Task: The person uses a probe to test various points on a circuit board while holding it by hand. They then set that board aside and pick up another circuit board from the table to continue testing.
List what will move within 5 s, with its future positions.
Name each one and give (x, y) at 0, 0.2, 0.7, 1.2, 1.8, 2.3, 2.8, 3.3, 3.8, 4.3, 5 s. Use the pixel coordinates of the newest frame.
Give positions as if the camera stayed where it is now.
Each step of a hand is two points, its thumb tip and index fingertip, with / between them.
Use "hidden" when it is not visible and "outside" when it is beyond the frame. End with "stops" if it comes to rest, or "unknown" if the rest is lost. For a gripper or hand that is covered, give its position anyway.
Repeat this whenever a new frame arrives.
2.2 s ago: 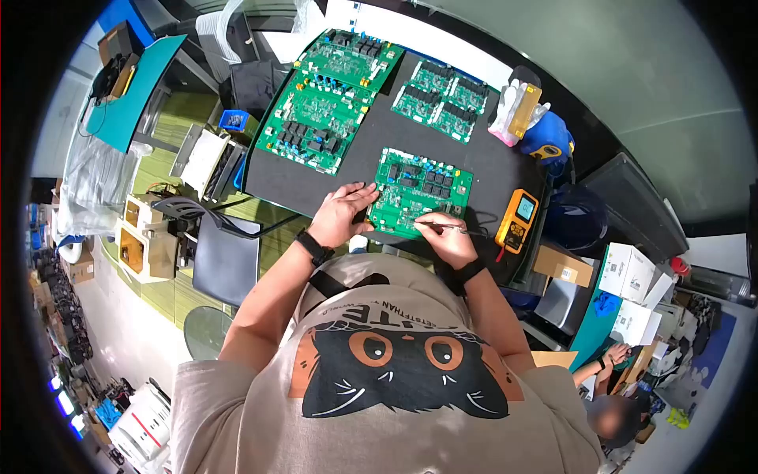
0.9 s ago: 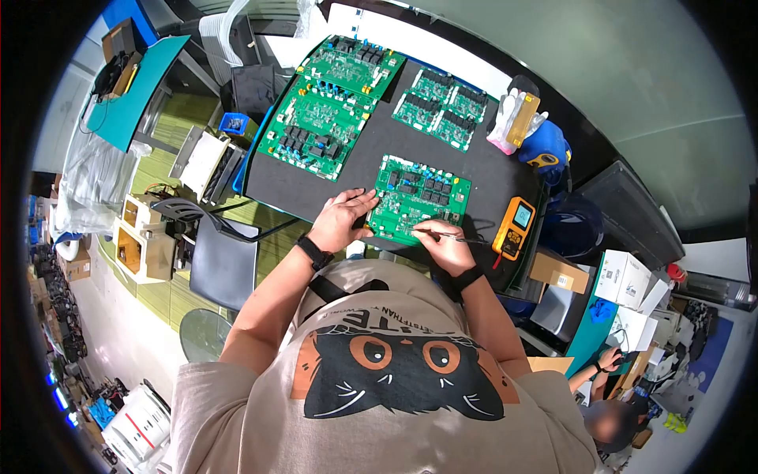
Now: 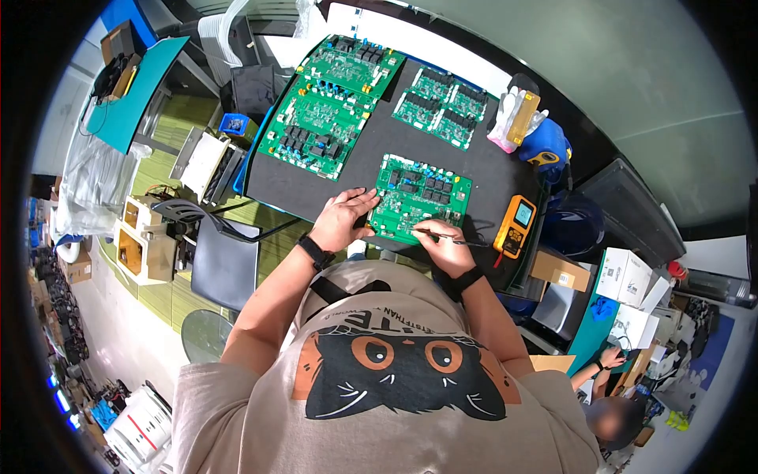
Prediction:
black test probe: (439, 236) (439, 235) (437, 236) (435, 239) (426, 250) (423, 250) (425, 242) (443, 228) (436, 229) stops
right hand: (417, 234)/(416, 229) (417, 234)/(416, 229) (415, 234)/(416, 229) (412, 233)/(415, 230) (406, 240)/(411, 236) (401, 238)/(409, 231) (405, 231)/(412, 227) (419, 228)/(420, 228) (414, 227)/(414, 221) stops

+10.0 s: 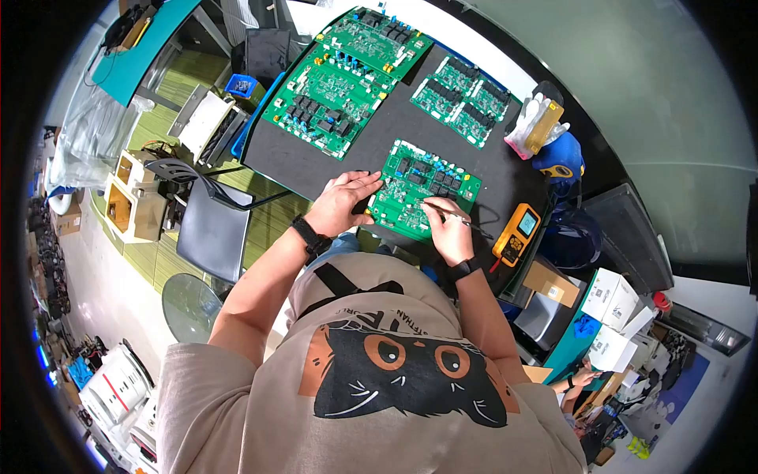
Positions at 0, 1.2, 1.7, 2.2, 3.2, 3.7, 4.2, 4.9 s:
black test probe: hidden hidden (443, 212) (443, 213) (435, 207) (425, 195) stops

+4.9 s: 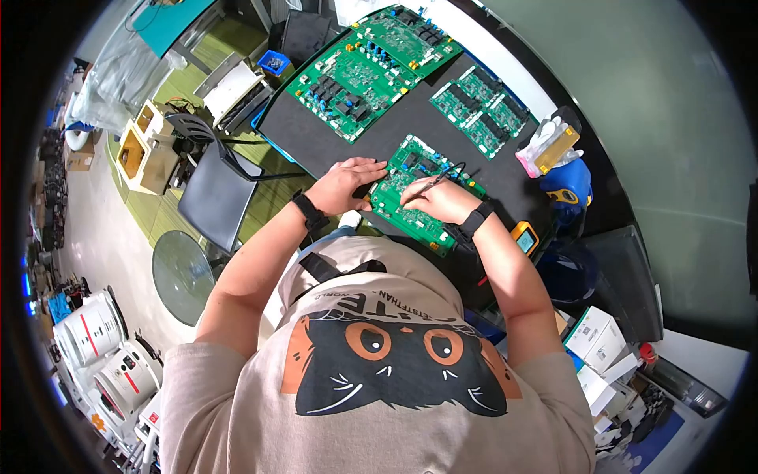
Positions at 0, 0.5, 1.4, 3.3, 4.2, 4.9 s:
black test probe: (424, 190) (422, 190) (421, 192) hidden (431, 205) (429, 218)

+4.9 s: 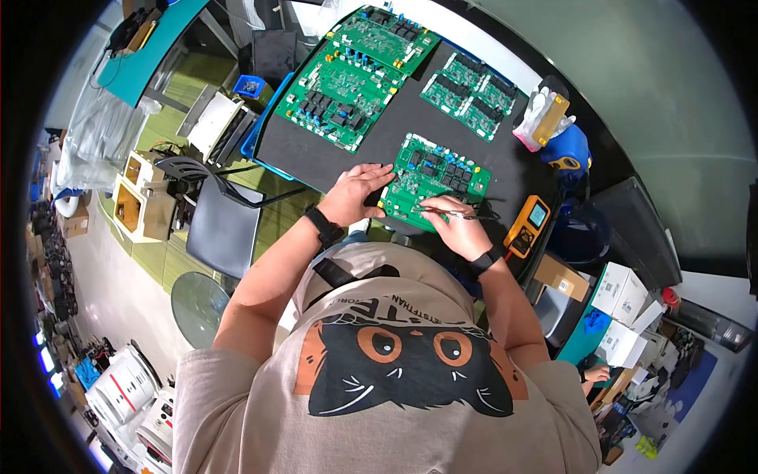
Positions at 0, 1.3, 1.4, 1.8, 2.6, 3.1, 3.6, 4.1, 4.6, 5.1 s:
black test probe: (445, 212) (461, 210) (462, 209) (461, 207) stops
right hand: (426, 215)/(425, 207) (442, 209)/(444, 204) stops

